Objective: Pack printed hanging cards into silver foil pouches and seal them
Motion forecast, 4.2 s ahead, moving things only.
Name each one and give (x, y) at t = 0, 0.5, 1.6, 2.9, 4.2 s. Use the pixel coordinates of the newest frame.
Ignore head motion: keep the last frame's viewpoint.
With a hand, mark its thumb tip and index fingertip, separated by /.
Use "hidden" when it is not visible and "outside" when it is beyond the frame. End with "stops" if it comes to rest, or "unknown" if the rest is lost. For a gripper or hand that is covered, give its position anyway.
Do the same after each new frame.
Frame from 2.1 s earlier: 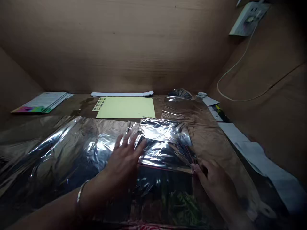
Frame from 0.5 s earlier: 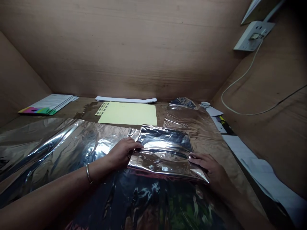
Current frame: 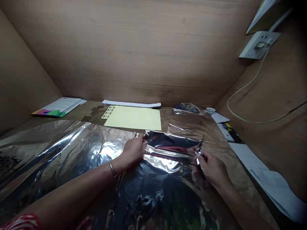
folded silver foil sheet: (172, 148) (177, 150) (162, 145) (156, 154) (164, 188)
left hand: (145, 142)/(144, 141) (175, 151)/(178, 140) (150, 140)/(143, 137) (165, 210)/(162, 207) (146, 192)/(150, 193)
right hand: (197, 154)/(196, 158) (197, 153)/(196, 154) (175, 150)/(181, 139) (172, 170)/(169, 178) (183, 225)/(170, 191)

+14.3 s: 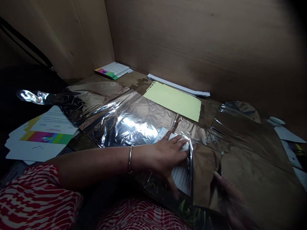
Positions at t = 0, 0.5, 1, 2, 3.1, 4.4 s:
folded silver foil sheet: (206, 176) (201, 179) (244, 208) (230, 202) (220, 191) hidden
printed hanging card sleeve with rainbow band: (175, 160) (181, 160) (187, 161) (184, 160) (189, 164) (201, 162)
right hand: (211, 171)/(207, 168) (207, 172)/(198, 168) (262, 195)/(245, 184) (217, 177)/(221, 181) (213, 181)/(209, 186) (223, 212)/(222, 181)

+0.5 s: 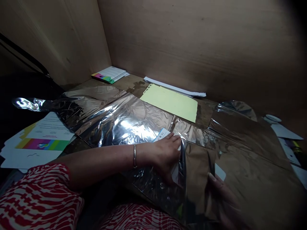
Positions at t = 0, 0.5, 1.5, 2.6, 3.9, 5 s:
folded silver foil sheet: (200, 180) (243, 209) (230, 203) (219, 192) hidden hidden
printed hanging card sleeve with rainbow band: (178, 162) (181, 162) (176, 161) (182, 165) (194, 162) (193, 163)
right hand: (205, 173)/(196, 169) (260, 195)/(244, 184) (216, 177)/(220, 182) (211, 182)/(209, 188) (223, 214)/(220, 182) (226, 213)/(216, 188)

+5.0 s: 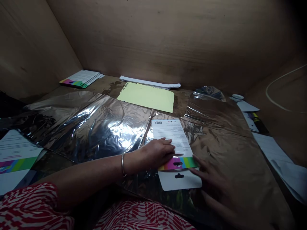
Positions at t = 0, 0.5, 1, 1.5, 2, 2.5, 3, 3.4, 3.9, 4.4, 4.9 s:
printed hanging card sleeve with rainbow band: (174, 150) (172, 143) (172, 144) (172, 145) (171, 145) (171, 145) (169, 144) (167, 134) stops
yellow sticker sheet: (148, 96) (148, 96) (148, 96) (148, 96) (148, 96) (148, 96) (148, 96) (148, 96) (153, 91) (156, 99) (157, 99)
left hand: (174, 156)/(175, 155) (168, 160)/(174, 156) (168, 159)/(173, 157) (171, 159)/(173, 158) (173, 163)/(178, 152) (169, 163)/(174, 156) (162, 170)/(168, 162) (158, 114)/(156, 106) (151, 101)/(150, 100) (153, 98)/(156, 99) (157, 98)/(160, 100)
right hand: (199, 186)/(189, 168) (184, 157)/(185, 153) (183, 170)/(179, 161) (181, 174)/(179, 160) (181, 167)/(178, 160) (188, 163)/(178, 155) unknown

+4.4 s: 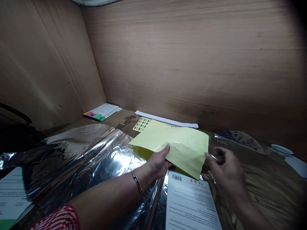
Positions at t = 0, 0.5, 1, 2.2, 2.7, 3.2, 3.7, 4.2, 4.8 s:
printed hanging card sleeve with rainbow band: (192, 206) (192, 206) (192, 206) (192, 206) (192, 206) (192, 206) (192, 206) (192, 206) (194, 224)
yellow sticker sheet: (173, 146) (175, 150) (172, 152) (176, 156) (176, 157) (176, 156) (175, 156) (162, 136) (162, 136)
left hand: (169, 144)/(173, 144) (176, 149)/(178, 148) (177, 152)/(180, 150) (178, 154)/(182, 153) (180, 155)/(180, 155) (179, 154)/(180, 154) (180, 154)/(180, 154) (169, 182)/(169, 173) outside
right hand: (202, 153)/(205, 151) (185, 150)/(184, 146) (186, 151)/(185, 151) (188, 154)/(188, 155) (189, 154)/(187, 156) (188, 154)/(185, 153) (191, 154)/(190, 157) outside outside

